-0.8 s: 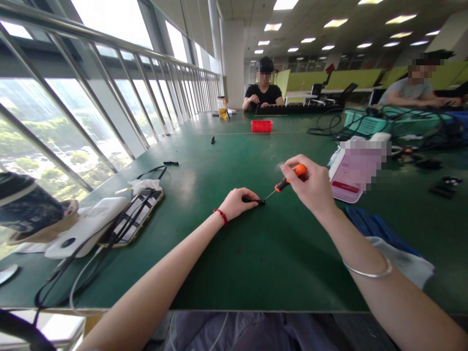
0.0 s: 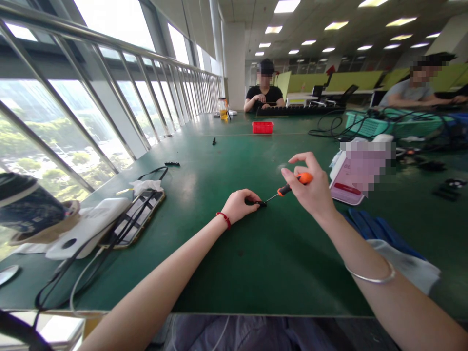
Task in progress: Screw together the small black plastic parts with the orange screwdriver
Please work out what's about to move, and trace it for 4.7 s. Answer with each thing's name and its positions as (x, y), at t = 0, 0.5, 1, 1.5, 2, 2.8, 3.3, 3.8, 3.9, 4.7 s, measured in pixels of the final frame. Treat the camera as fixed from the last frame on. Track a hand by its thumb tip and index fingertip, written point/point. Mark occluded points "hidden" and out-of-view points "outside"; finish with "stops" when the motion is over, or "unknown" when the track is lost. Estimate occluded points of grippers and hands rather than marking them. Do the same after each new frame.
right hand: (283, 173)/(289, 168) (282, 173)/(288, 175) (285, 169)/(290, 174) (284, 176)/(287, 171) (287, 177)/(295, 167) (280, 180)/(286, 171) (278, 183)/(283, 165) (279, 184)/(286, 162) (277, 183)/(286, 163) (277, 181)/(282, 192)

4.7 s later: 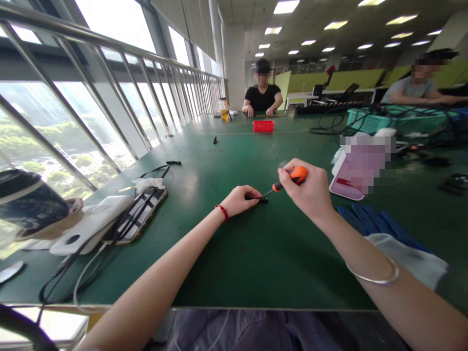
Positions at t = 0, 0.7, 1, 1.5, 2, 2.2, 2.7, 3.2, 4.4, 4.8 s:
right hand: (278, 172)/(284, 183) (272, 176)/(279, 184) (272, 176)/(285, 162) (271, 176)/(281, 168) (272, 178)/(280, 158) (271, 175)/(277, 170) (269, 181)/(271, 169) (272, 181)/(275, 160) (267, 179)/(274, 170) (266, 181)/(277, 164)

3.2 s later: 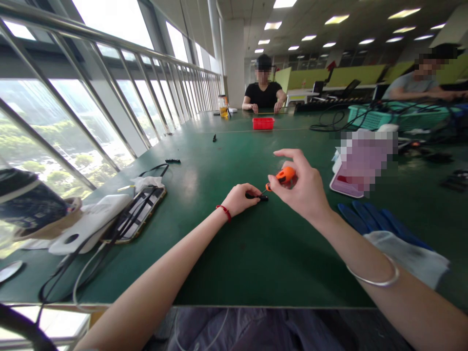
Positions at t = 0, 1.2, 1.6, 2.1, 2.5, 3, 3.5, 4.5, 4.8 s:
orange and black screwdriver: (276, 181) (278, 183) (277, 182) (277, 187) (282, 182) (269, 189) (268, 189) stops
left hand: (258, 201)/(260, 197) (253, 197)/(257, 194) (253, 198)/(257, 194) (253, 197)/(257, 194) (252, 197)/(256, 194) (253, 196)/(254, 194) (256, 196)/(254, 195) (250, 195)/(250, 196) (251, 194)/(250, 193)
right hand: (271, 178)/(274, 158) (267, 176)/(273, 167) (266, 179)/(276, 161) (266, 180)/(271, 168) (272, 174)/(270, 178) (263, 197)/(262, 192) (262, 196)/(260, 195) stops

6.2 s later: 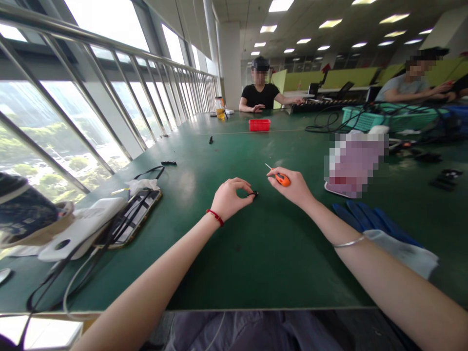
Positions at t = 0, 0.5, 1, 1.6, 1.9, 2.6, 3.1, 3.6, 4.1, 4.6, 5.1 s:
orange and black screwdriver: (279, 176) (279, 180) (279, 179) (278, 180) (277, 180) (277, 180) (278, 183) (278, 184) (276, 174) (281, 180) (284, 187)
small black plastic part: (254, 194) (249, 194) (175, 180) (173, 188) (173, 188) (174, 188) (175, 187) (177, 187) (253, 195) stops
left hand: (253, 197)/(253, 197) (249, 196)/(249, 196) (179, 183)/(172, 183) (170, 184)/(165, 184) (174, 187)/(168, 186) (173, 186)/(167, 187) (174, 187)/(169, 187) (176, 188)/(175, 187) (254, 197)/(258, 197) stops
right hand: (270, 181)/(268, 179) (272, 183)/(270, 183) (272, 184)/(270, 184) (271, 185)/(269, 184) (271, 185)/(268, 184) (271, 186)/(268, 184) (273, 190)/(270, 187) (274, 193)/(269, 189) (275, 181)/(268, 178) (275, 177)/(280, 178) (280, 178)/(287, 189)

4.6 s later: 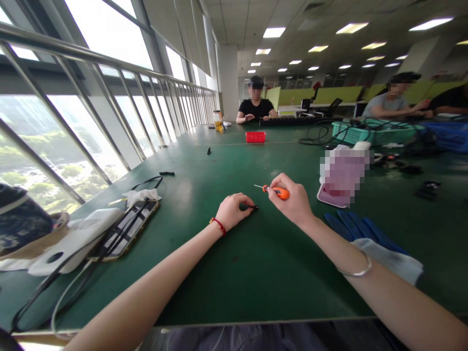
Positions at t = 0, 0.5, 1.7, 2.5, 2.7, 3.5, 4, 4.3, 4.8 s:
orange and black screwdriver: (274, 191) (276, 199) (273, 197) (269, 195) (272, 203) (271, 206) (270, 206) (269, 195) (273, 198)
right hand: (269, 188)/(273, 190) (272, 190)/(279, 200) (262, 200)/(271, 180) (263, 204)/(272, 176) (263, 198)/(267, 191) (259, 203)/(271, 175) (259, 203)/(272, 184) (265, 202)/(271, 182) (264, 202)/(275, 173)

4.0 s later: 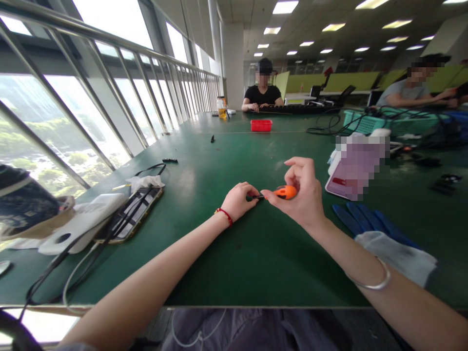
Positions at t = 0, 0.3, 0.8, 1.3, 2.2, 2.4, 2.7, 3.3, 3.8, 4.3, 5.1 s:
orange and black screwdriver: (279, 194) (279, 182) (282, 185) (282, 194) (280, 193) (290, 189) (290, 189) (287, 190) (291, 189) stops
right hand: (267, 190)/(283, 170) (274, 189)/(281, 168) (272, 189)/(286, 158) (270, 190)/(280, 163) (272, 188)/(270, 189) (285, 183)/(288, 191) (287, 182)/(289, 191) (283, 185)/(287, 192) (286, 183)/(289, 192) stops

